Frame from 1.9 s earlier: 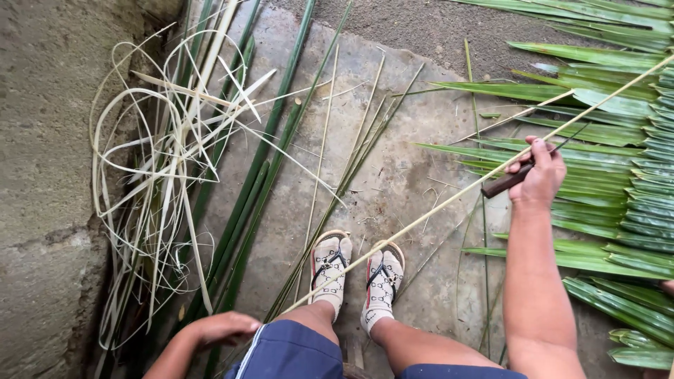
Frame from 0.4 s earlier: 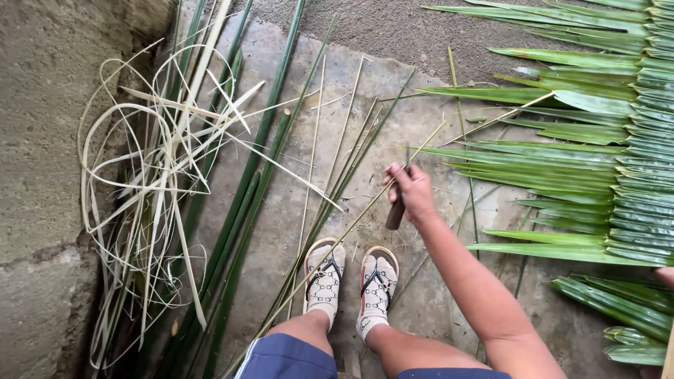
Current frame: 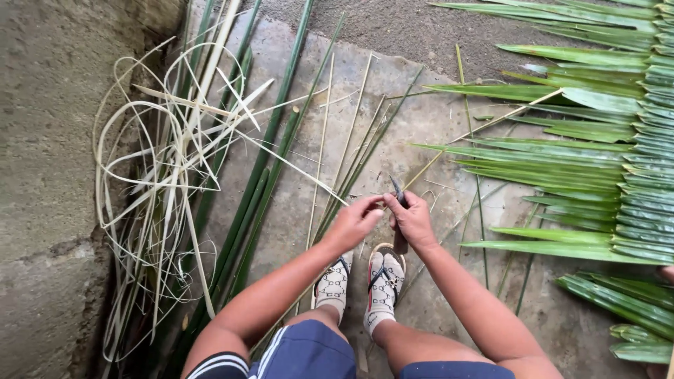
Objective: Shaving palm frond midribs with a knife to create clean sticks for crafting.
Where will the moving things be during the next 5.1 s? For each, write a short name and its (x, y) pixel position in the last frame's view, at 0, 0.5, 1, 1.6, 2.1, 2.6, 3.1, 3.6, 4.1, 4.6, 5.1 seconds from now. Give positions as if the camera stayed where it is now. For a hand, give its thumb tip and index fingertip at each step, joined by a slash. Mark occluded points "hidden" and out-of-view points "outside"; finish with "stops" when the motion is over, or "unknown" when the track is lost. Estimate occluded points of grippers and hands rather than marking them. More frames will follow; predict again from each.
small knife with brown wooden handle: (400, 216) (406, 233) (408, 281) (403, 259) (411, 247) (388, 258) (431, 238) (388, 252) (414, 241) (394, 257) (411, 244)
long thin palm midrib strip: (381, 206) (373, 225) (383, 252) (379, 231) (374, 235) (364, 235) (358, 243) (370, 235) (370, 243) (370, 236) (371, 248)
left hand: (377, 215)/(380, 197) (368, 229)/(374, 217) (381, 253)/(387, 246) (374, 234)/(381, 236) (367, 240)/(372, 241) (358, 243)/(365, 241) (353, 248)/(358, 246) (363, 240)/(367, 239) (363, 247)/(366, 245) (363, 241)/(366, 240) (365, 250)/(366, 251)
right hand: (387, 194)/(387, 201) (405, 213)/(397, 205) (401, 259)/(395, 242) (388, 237)/(383, 227) (408, 226)/(407, 217) (377, 239)/(375, 226) (422, 216)/(419, 206) (376, 235)/(376, 233) (402, 219)/(402, 219) (383, 246)/(378, 225) (400, 229)/(393, 217)

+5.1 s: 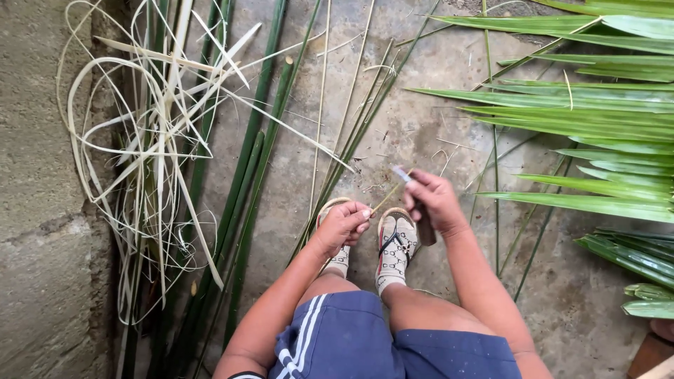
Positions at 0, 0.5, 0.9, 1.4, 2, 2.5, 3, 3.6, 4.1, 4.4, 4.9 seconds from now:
small knife with brown wooden handle: (417, 203) (406, 214) (416, 203) (426, 203) (396, 215) (438, 187) (415, 195) (387, 213) (400, 206) (426, 196) (394, 211)
long thin palm midrib strip: (374, 208) (373, 205) (372, 206) (369, 197) (373, 198) (369, 201) (372, 200) (367, 198) (366, 200) (362, 201) (374, 195)
left hand: (368, 211)/(369, 212) (368, 207)/(370, 206) (366, 210)/(369, 209) (361, 206)/(366, 199) (366, 205)/(368, 199) (361, 208)/(364, 201) (364, 207)/(367, 199) (361, 203)/(364, 200) (360, 207)/(364, 204) (357, 207)/(362, 203) (368, 197)/(373, 196)
right hand: (406, 187)/(397, 175) (394, 198)/(387, 189) (407, 187)/(402, 179) (416, 184)/(410, 168) (381, 197)/(374, 192) (428, 166)/(422, 157) (407, 170)/(405, 173) (373, 195)/(368, 190) (387, 185)/(387, 180) (416, 172)/(414, 162) (377, 193)/(375, 192)

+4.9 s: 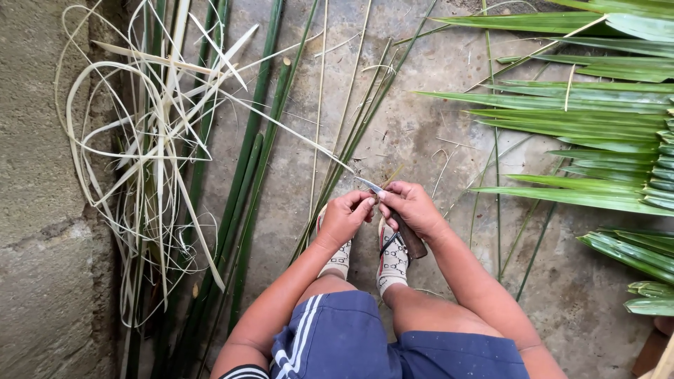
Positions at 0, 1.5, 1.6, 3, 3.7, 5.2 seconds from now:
small knife with brown wooden handle: (395, 214) (405, 205) (412, 204) (421, 201) (432, 214) (410, 210)
long thin palm midrib strip: (375, 197) (370, 202) (371, 203) (398, 184) (393, 198) (392, 203)
left hand: (369, 200)/(374, 198) (365, 205)/(370, 204) (365, 205)/(370, 205) (397, 185)/(402, 181) (395, 205)/(399, 203) (389, 201)/(394, 196)
right hand: (379, 195)/(376, 194) (394, 184)/(393, 180) (399, 181)/(398, 178) (416, 188)/(413, 205) (423, 184)/(428, 198) (404, 202)/(409, 216)

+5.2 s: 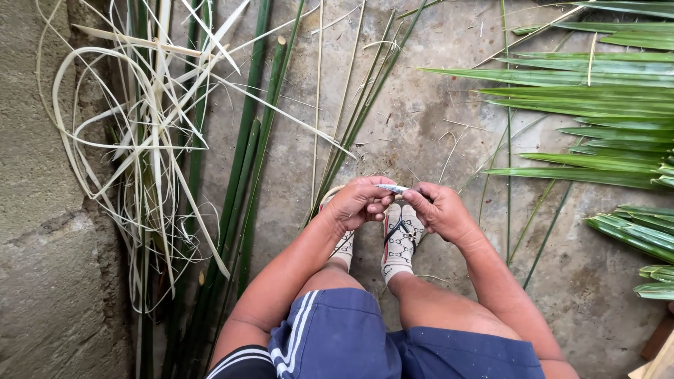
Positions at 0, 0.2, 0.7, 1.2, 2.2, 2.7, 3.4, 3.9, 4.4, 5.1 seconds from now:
small knife with brown wooden handle: (413, 200) (446, 201) (445, 190) (410, 205) (413, 203) (438, 189) (442, 170) (424, 180) (411, 169) (416, 175)
long thin palm midrib strip: (394, 193) (392, 202) (386, 177) (389, 182) (392, 180) (390, 178) (393, 188) (392, 172) stops
left hand: (391, 192)/(396, 186) (390, 201)/(395, 198) (381, 180)/(385, 174) (387, 178)/(388, 176) (391, 180)/(389, 171) (388, 181)/(389, 173) (386, 192)/(393, 192) (387, 180)/(388, 173) (393, 180)/(394, 172) (389, 181)/(395, 167)
right hand: (407, 192)/(412, 206) (437, 176)/(432, 188) (442, 170)/(433, 185) (405, 189)/(403, 206) (405, 184)/(404, 205) (432, 171)/(426, 184) (423, 162)/(426, 160) (433, 164)/(409, 172) (408, 169)/(409, 174) (400, 176)/(416, 175)

